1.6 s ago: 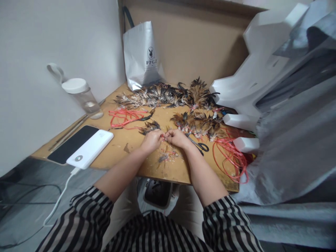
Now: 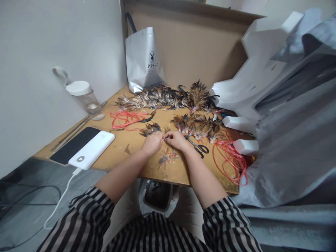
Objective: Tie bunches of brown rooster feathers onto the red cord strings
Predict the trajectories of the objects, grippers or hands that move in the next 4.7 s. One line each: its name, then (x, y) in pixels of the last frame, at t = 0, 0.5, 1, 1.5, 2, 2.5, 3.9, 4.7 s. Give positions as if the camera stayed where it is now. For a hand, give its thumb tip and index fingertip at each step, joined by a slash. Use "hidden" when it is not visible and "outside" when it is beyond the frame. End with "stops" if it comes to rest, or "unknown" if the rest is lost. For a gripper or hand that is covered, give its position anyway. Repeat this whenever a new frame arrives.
brown rooster feather bunch: (167, 133) (166, 133) (166, 133) (167, 134) (167, 133) (167, 133) (170, 123) (163, 123)
left hand: (163, 139)/(163, 139) (163, 139)/(164, 139) (163, 139)/(163, 139) (163, 142)/(163, 143) (163, 142)/(162, 146) (163, 144)/(162, 143) (172, 130)/(171, 130) (167, 129)/(166, 130)
right hand: (167, 140)/(164, 139) (168, 139)/(165, 138) (170, 139)/(166, 137) (170, 137)/(169, 139) (173, 136)/(171, 138) (171, 135)/(171, 134) (174, 126)/(174, 127) (170, 127)/(170, 129)

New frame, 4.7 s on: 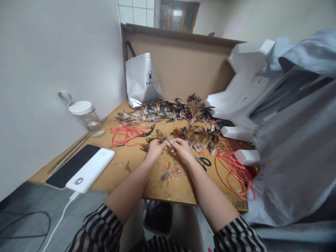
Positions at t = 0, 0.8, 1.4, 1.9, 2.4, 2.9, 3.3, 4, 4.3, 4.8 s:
brown rooster feather bunch: (163, 137) (169, 136) (171, 137) (170, 138) (170, 137) (168, 139) (168, 139) (169, 137) stops
left hand: (168, 143)/(167, 144) (169, 142)/(167, 143) (170, 143)/(168, 143) (170, 144)/(166, 143) (170, 144)/(165, 144) (171, 145)/(167, 145) (170, 144)/(167, 144) (172, 147)/(169, 146) stops

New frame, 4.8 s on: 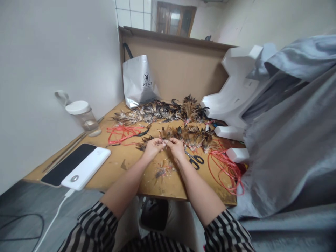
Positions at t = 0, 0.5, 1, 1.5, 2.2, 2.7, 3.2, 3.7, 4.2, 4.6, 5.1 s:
brown rooster feather bunch: (165, 135) (206, 141) (206, 142) hidden hidden hidden hidden hidden hidden hidden hidden
dark brown and grey feather bunch: hidden hidden hidden (144, 130) (143, 131) (147, 130) (153, 138) (154, 138) (152, 138) (146, 131) (146, 130)
left hand: (168, 145)/(164, 144) (167, 145)/(166, 143) (165, 144)/(165, 142) (142, 130)/(143, 129) (140, 131)/(141, 132) (146, 133)/(147, 135) (153, 142)/(155, 144) (156, 143)/(156, 146) (151, 139)/(151, 140) (144, 136)/(144, 136) (146, 136)/(146, 136)
right hand: (165, 140)/(168, 144) (207, 143)/(209, 148) (205, 147)/(207, 148) (194, 142)/(193, 140) (149, 154)/(149, 154) (156, 140)/(159, 142) (154, 138)/(155, 140) (155, 138)/(155, 140) (156, 139)/(156, 139) (156, 143)/(157, 142) (153, 149)/(156, 152)

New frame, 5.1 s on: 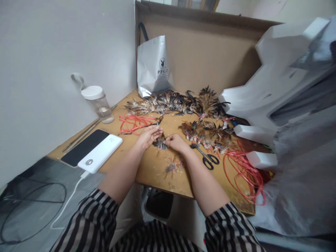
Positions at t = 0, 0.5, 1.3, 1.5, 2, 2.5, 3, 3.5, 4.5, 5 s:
dark brown and grey feather bunch: (159, 122) (157, 122) (165, 130) (167, 131) (167, 131) (167, 130) (161, 123) (160, 123) (161, 124) (167, 131)
left hand: (159, 128)/(158, 127) (154, 125)/(154, 124) (163, 133)/(164, 133) (166, 135)/(167, 135) (166, 136)/(167, 135) (166, 137)/(167, 136) (162, 131)/(162, 131) (161, 130)/(161, 130) (161, 131)/(161, 130) (166, 138)/(168, 139)
right hand: (164, 142)/(167, 145) (163, 144)/(168, 147) (172, 130)/(172, 132) (170, 130)/(170, 131) (169, 131)/(169, 131) (169, 132)/(168, 132) (166, 148)/(167, 148) (177, 152)/(176, 153) (171, 150)/(169, 152) (168, 133)/(169, 135)

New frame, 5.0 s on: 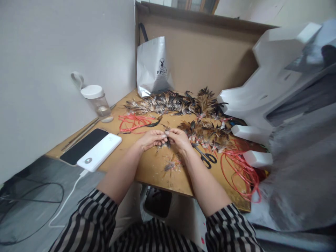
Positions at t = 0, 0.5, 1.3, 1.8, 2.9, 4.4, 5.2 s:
small black feather tuft: hidden hidden (168, 140) (171, 128) hidden hidden hidden
left hand: (166, 137)/(167, 138) (167, 136)/(167, 134) (163, 131)/(163, 132) (164, 133)/(165, 133) (163, 132)/(162, 131) (166, 134)/(165, 135) (165, 133)/(164, 133)
right hand: (167, 132)/(169, 134) (168, 130)/(170, 133) (171, 145)/(171, 146) (172, 131)/(173, 132) (170, 131)/(172, 132) (167, 131)/(171, 135) (169, 131)/(175, 135)

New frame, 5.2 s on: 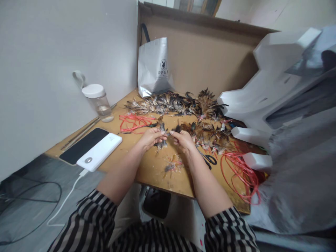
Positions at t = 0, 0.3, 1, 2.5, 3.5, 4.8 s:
right hand: (170, 132)/(175, 135) (169, 133)/(174, 136) (169, 132)/(171, 135) (168, 132)/(170, 134) (172, 127)/(171, 130) (168, 132)/(172, 136)

